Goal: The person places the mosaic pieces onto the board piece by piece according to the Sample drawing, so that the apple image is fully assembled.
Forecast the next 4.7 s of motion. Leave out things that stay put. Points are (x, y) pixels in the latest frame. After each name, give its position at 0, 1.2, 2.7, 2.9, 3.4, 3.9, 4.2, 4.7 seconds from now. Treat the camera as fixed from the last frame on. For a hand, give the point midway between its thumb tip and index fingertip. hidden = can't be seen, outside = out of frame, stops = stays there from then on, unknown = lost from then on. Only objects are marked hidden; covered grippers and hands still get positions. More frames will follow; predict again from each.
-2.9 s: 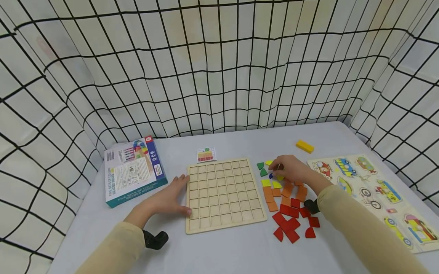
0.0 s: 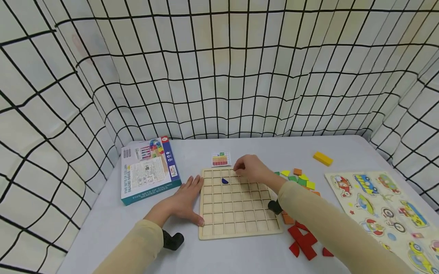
green quarter-circle mosaic piece: (280, 182) (280, 182) (242, 169) (236, 172) stops
right hand: (229, 170) (278, 173) (235, 167) (228, 168) (225, 170) (226, 170) (243, 163) (274, 171)

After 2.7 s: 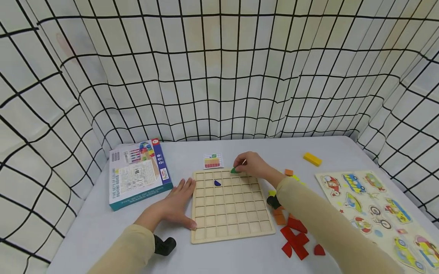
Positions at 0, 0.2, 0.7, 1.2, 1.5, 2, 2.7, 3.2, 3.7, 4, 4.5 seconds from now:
green quarter-circle mosaic piece: (235, 171) (228, 174) stops
green square mosaic piece: (285, 180) (285, 180) (285, 180) (285, 180) (285, 180) (285, 180) (286, 181) (248, 169) (235, 173) stops
right hand: (227, 169) (220, 170) (218, 172) (218, 172) (235, 165) (266, 172) (274, 178) (240, 168) (226, 170) stops

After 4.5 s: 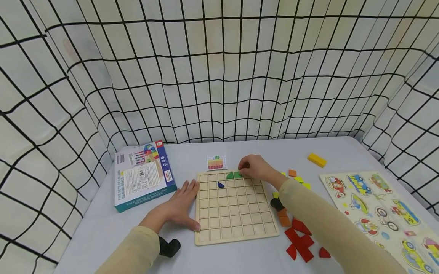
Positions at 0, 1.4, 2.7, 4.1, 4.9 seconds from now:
green quarter-circle mosaic piece: hidden (271, 176) (238, 182) stops
right hand: (232, 171) (261, 177) (231, 180) (280, 179) (285, 182)

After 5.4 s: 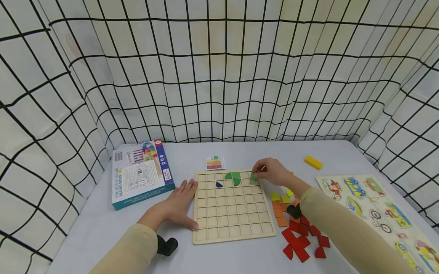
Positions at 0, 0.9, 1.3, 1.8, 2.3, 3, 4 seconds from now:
green square mosaic piece: (254, 177) (229, 183) stops
right hand: (245, 175) (219, 180) (219, 181) (222, 182) (257, 173) (273, 189) (267, 191)

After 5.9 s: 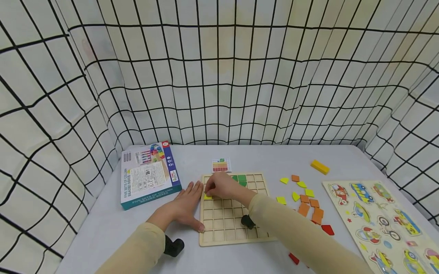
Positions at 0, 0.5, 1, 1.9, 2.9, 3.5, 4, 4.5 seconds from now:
yellow square mosaic piece: (281, 200) (281, 200) (281, 200) (281, 200) (252, 193) (219, 195) stops
right hand: (199, 194) (204, 190) (262, 172) (276, 195) (246, 190) (212, 191) (210, 192) (216, 188)

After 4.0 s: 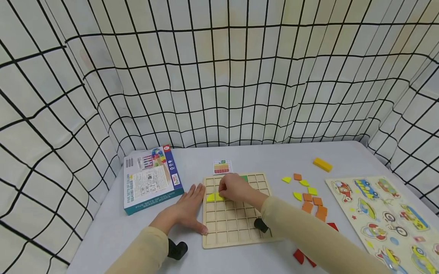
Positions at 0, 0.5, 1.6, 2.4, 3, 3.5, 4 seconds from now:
yellow quarter-circle mosaic piece: (287, 180) (287, 180) (286, 179) (251, 182) (229, 194) stops
right hand: (211, 194) (218, 189) (276, 180) (240, 183) (219, 191) stops

